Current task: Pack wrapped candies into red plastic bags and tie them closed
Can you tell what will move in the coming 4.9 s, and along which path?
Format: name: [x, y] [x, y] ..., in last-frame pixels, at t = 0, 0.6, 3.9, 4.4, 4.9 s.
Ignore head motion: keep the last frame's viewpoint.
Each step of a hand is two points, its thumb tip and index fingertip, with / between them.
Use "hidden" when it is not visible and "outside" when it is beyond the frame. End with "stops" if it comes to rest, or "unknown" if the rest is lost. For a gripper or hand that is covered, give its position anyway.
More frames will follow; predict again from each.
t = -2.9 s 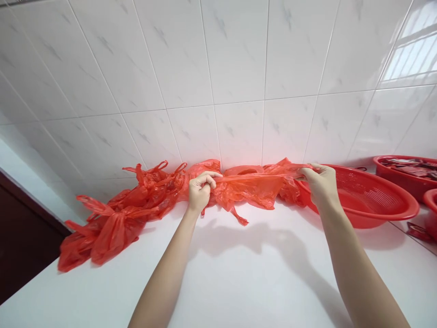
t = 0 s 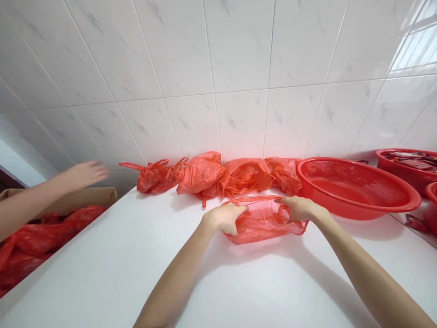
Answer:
red plastic bag: [262, 221] [263, 230] [265, 229] [262, 227] [259, 222]
handful of wrapped candies: hidden hidden [258, 205] [256, 216] [256, 216]
left hand: [228, 234]/[247, 214] [245, 227]/[260, 221] [235, 232]/[245, 204] unknown
right hand: [292, 220]/[273, 201] [281, 214]/[265, 208] [252, 207]/[262, 205] [251, 207]/[264, 209] unknown

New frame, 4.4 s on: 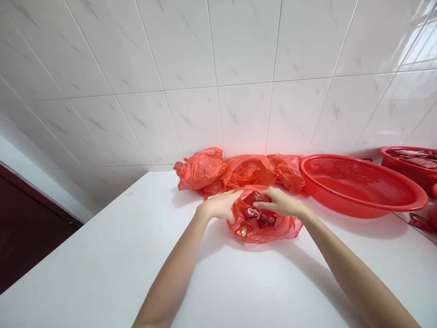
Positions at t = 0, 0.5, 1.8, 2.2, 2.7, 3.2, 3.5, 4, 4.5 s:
red plastic bag: [265, 224] [262, 219] [258, 210] [260, 194] [261, 221] [250, 211] [258, 236] [256, 236] [263, 227]
handful of wrapped candies: [258, 215] [258, 215] [258, 215] [265, 207] hidden hidden hidden hidden hidden

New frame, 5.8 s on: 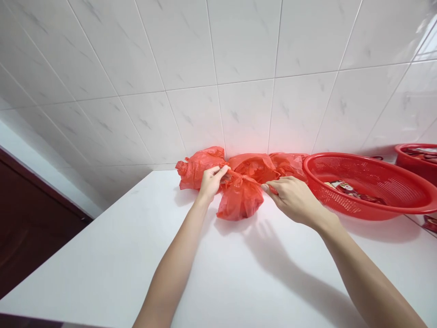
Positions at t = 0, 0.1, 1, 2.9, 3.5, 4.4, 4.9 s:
red plastic bag: [240, 197] [237, 192] [155, 172] [167, 175] stops
red plastic bag: hidden hidden hidden [247, 202] [255, 201] [258, 217] [258, 214]
left hand: [232, 164]/[230, 171] [224, 163]/[222, 171] [153, 141]/[152, 143] [228, 166]/[232, 169] [247, 204]/[250, 185] [241, 213]/[248, 191] [229, 211]/[244, 187]
right hand: [264, 185]/[277, 202] [265, 188]/[281, 202] [294, 194]/[288, 186] [277, 173]/[293, 183] [279, 174]/[284, 173] [270, 204]/[262, 211] [283, 230]/[271, 208]

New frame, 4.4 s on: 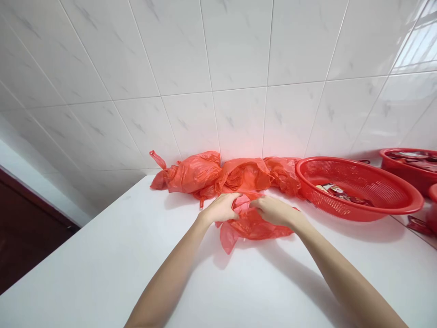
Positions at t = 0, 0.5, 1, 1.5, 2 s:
red plastic bag: [253, 221] [252, 217] [250, 216] [260, 219] [263, 224]
left hand: [236, 218]/[242, 195] [224, 215]/[239, 191] [228, 218]/[238, 218] [245, 218]/[236, 219] [247, 219]/[250, 215]
right hand: [264, 207]/[257, 215] [277, 233]/[266, 211] [276, 226]/[260, 215] [285, 231]/[268, 214] [281, 233]/[259, 212]

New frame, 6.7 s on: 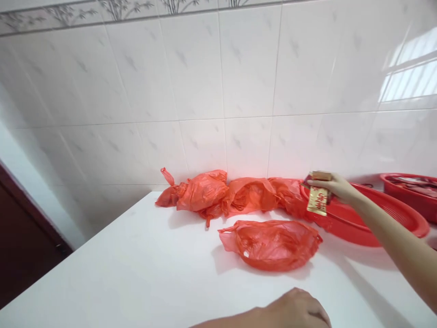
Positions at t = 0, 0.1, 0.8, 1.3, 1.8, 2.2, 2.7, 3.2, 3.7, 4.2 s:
red plastic bag: [273, 244] [273, 244] [273, 244] [273, 244] [273, 244] [271, 249] [268, 242] [271, 237] [273, 236] [274, 222]
handful of red and gold wrapped candies: [318, 192] [314, 196] [270, 238] [264, 249] [271, 249] [259, 249] [266, 243] [266, 243] [266, 243] hidden
right hand: [308, 178]/[308, 183] [299, 184]/[302, 184] [273, 233]/[266, 238] [265, 231]/[258, 237] [272, 222]/[271, 230] [273, 254]/[269, 248] [272, 253]/[264, 224] [285, 222]/[276, 197] [311, 230]/[290, 205] [308, 192]/[303, 184]

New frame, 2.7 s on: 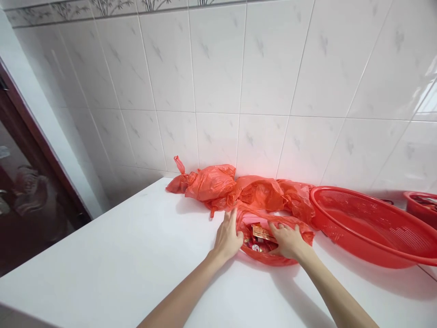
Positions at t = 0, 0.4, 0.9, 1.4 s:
red plastic bag: [269, 241] [273, 236] [275, 235] [279, 221]
left hand: [235, 232]/[236, 205] [232, 215]/[235, 206] [238, 213]/[232, 202] [231, 183]/[238, 185]
right hand: [272, 252]/[267, 223] [289, 223]/[283, 198] [316, 235]/[297, 208] [319, 196]/[313, 187]

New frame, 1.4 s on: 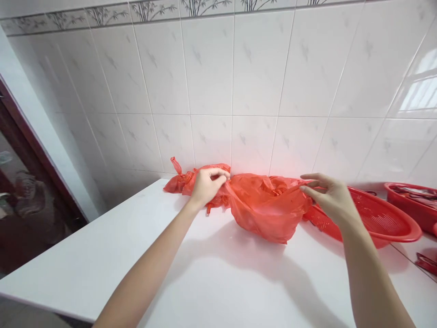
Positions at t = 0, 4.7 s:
red plastic bag: [266, 210] [259, 232]
left hand: [224, 179]/[230, 180] [219, 215]/[232, 200]

